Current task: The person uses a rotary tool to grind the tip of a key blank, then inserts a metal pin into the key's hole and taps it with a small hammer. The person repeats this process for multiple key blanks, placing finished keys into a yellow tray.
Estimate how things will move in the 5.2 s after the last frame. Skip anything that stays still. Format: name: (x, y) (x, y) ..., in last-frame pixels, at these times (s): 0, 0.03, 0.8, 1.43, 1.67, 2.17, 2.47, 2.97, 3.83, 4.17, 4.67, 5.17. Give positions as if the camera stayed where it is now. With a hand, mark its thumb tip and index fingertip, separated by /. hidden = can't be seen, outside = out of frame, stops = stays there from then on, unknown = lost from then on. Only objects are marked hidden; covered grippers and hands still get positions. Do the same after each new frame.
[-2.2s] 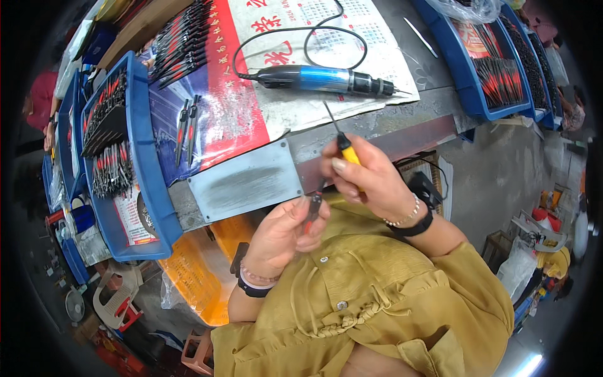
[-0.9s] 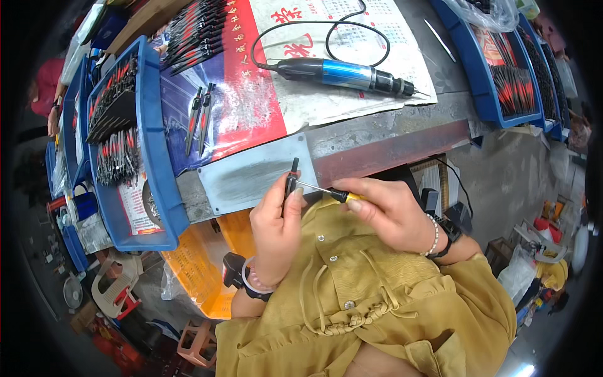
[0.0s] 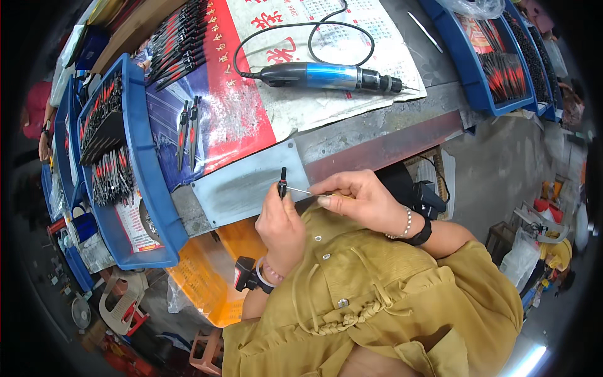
yellow-handled screwdriver: (330, 195) (330, 195) (332, 194) (318, 198) (330, 195) (428, 72) stops
black and red drawing compass: (283, 191) (283, 191) (278, 194) (280, 193) (283, 192) (312, 200) (318, 198) (312, 200) (310, 211) (310, 199) (306, 203) (305, 205)
left hand: (285, 195)/(277, 181) (285, 195)/(278, 181) (283, 197)/(284, 186) (285, 196)/(283, 186) (288, 194)/(281, 182) (312, 205)/(319, 195) (318, 198)/(321, 189) (308, 209)/(311, 202) (307, 220)/(308, 214) (305, 211)/(306, 201) (298, 216)/(300, 206) (297, 218)/(300, 208)
right hand: (323, 203)/(313, 188) (324, 204)/(313, 189) (336, 209)/(324, 190) (326, 212)/(310, 191) (322, 203)/(312, 188) (435, 83)/(436, 66) (326, 225)/(333, 221) (310, 231)/(331, 236) (309, 238)/(325, 245) (301, 228)/(313, 235) (297, 233)/(312, 241) (300, 237)/(317, 243)

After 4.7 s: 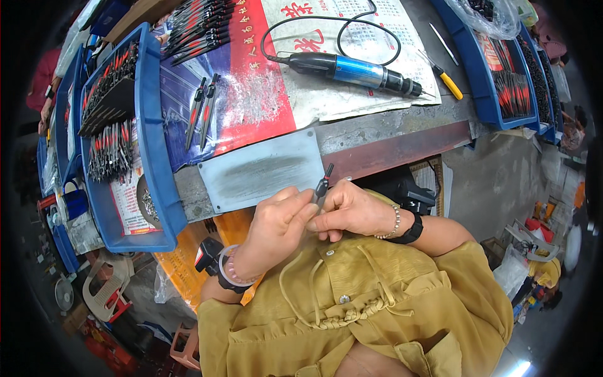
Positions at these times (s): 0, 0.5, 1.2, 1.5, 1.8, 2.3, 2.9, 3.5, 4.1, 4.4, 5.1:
yellow-handled screwdriver: (444, 77) (444, 77) (444, 77) (444, 77) (444, 77) (444, 77) (444, 77) (458, 84) (339, 191) (345, 194) (335, 197)
black and red drawing compass: (319, 194) (319, 196) (289, 192) (289, 201) (290, 205) (289, 207) (281, 197) (297, 176) (298, 185) (300, 188) (301, 190)
left hand: (311, 207)/(313, 197) (309, 209)/(313, 199) (282, 205)/(284, 193) (281, 215)/(283, 202) (282, 221)/(285, 205) (275, 200)/(304, 191) (265, 203)/(289, 188) (298, 182)/(311, 177) (305, 186)/(320, 179) (311, 188)/(310, 182) (310, 191)/(303, 184)
right hand: (309, 225)/(322, 234) (311, 228)/(327, 236) (285, 225)/(302, 235) (282, 237)/(302, 245) (283, 241)/(304, 249) (288, 223)/(298, 234) (416, 114)/(410, 110) (454, 78)/(452, 68) (359, 204)/(342, 182) (360, 205)/(345, 181) (350, 212)/(334, 190)

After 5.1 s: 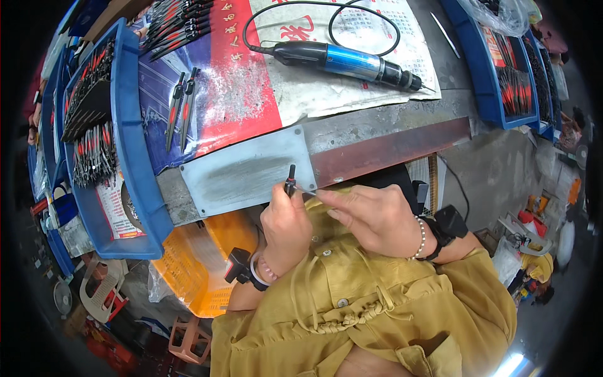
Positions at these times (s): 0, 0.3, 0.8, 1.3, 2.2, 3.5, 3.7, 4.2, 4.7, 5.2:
yellow-handled screwdriver: (325, 199) (342, 203) (326, 202) (334, 200) (333, 203) (348, 193) (453, 90) (449, 72) stops
black and red drawing compass: (289, 190) (284, 187) (277, 191) (278, 189) (282, 193) (288, 191) (289, 195) (317, 193) (316, 208) (316, 212)
left hand: (299, 191)/(292, 183) (297, 189)/(294, 184) (284, 191)/(298, 185) (287, 193)/(296, 186) (292, 196)/(301, 195) (298, 192)/(297, 180) (296, 200)/(309, 186) (313, 193)/(315, 186) (312, 219)/(311, 210) (312, 224)/(312, 222)
right hand: (341, 215)/(324, 193) (345, 215)/(331, 189) (346, 220)/(322, 199) (350, 218)/(324, 200) (349, 218)/(334, 197) (346, 197)/(335, 170) (453, 97)/(458, 78) (317, 226)/(326, 225) (310, 244)/(330, 246) (310, 246)/(327, 251)

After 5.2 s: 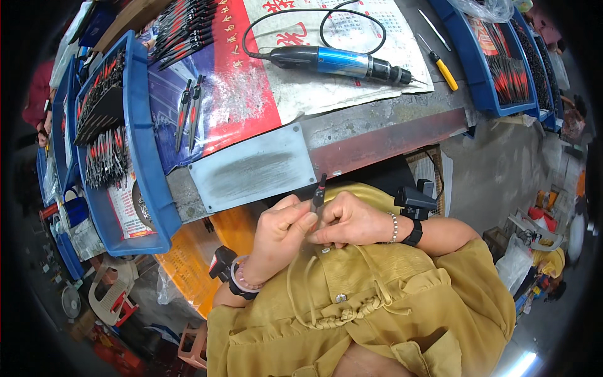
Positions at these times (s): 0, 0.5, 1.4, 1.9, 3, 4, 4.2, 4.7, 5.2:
black and red drawing compass: (317, 205) (308, 213) (316, 221) (317, 213) (209, 232) (213, 212) hidden hidden hidden
left hand: (313, 216)/(313, 215) (303, 208)/(321, 198) (311, 192)/(337, 215) (310, 191)/(330, 208) (209, 232)/(206, 233) (210, 214)/(209, 210) (208, 215)/(205, 212) (212, 215)/(209, 214) (212, 223)/(210, 221)
right hand: (312, 239)/(329, 244) (309, 239)/(318, 243) (336, 173)/(323, 187) (329, 166)/(321, 180) (283, 166)/(282, 163) (281, 173)/(280, 172) (277, 177)/(274, 178) stops

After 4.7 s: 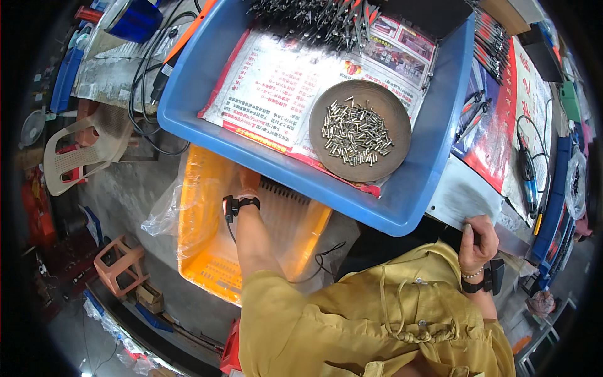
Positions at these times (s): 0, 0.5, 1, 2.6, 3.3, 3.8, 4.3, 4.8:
yellow-handled screwdriver: (539, 219) (539, 219) (539, 219) (539, 219) (540, 231) (501, 257) (494, 251) (487, 247)
black and red drawing compass: (468, 108) (468, 108) hidden (471, 104) (500, 213) (485, 227) (475, 226) (473, 224)
left hand: (257, 165)/(254, 161) (253, 173)/(251, 170) (254, 169)/(252, 167) (458, 96)/(453, 77) (494, 211)/(492, 202) (482, 231)/(482, 223) (469, 230)/(472, 212) (466, 225)/(469, 212)
right hand: (468, 224)/(468, 221) (469, 225)/(469, 222) (469, 224)/(469, 220) (540, 268)/(549, 262) (538, 235)/(544, 224) (498, 269)/(511, 252) (494, 262)/(500, 245) (482, 262)/(490, 244)

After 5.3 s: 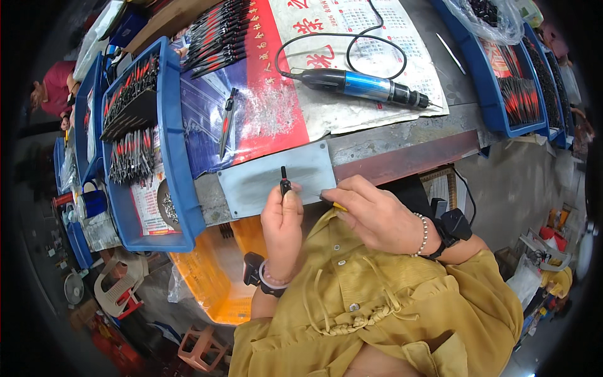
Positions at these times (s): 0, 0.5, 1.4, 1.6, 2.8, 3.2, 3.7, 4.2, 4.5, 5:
yellow-handled screwdriver: (333, 203) (330, 196) (342, 199) (375, 179) (455, 91) stops
black and red drawing compass: (285, 191) (286, 191) (296, 194) (297, 193) (332, 214) (329, 216) (328, 221) (328, 210) (325, 214) (324, 217)
left hand: (291, 191)/(300, 189) (293, 192)/(298, 188) (300, 190)/(299, 185) (304, 197)/(309, 185) (328, 224)/(329, 214) (325, 227)/(328, 219) (325, 233)/(328, 220) (322, 221)/(323, 210) (318, 226)/(320, 214) (318, 230)/(318, 218)
right hand: (344, 215)/(330, 193) (342, 207)/(329, 190) (335, 207)/(326, 192) (378, 185)/(371, 163) (326, 242)/(344, 248) (323, 244)/(340, 252) (325, 249)/(341, 255) (321, 236)/(327, 244) (317, 240)/(332, 251) (317, 244)/(334, 254)

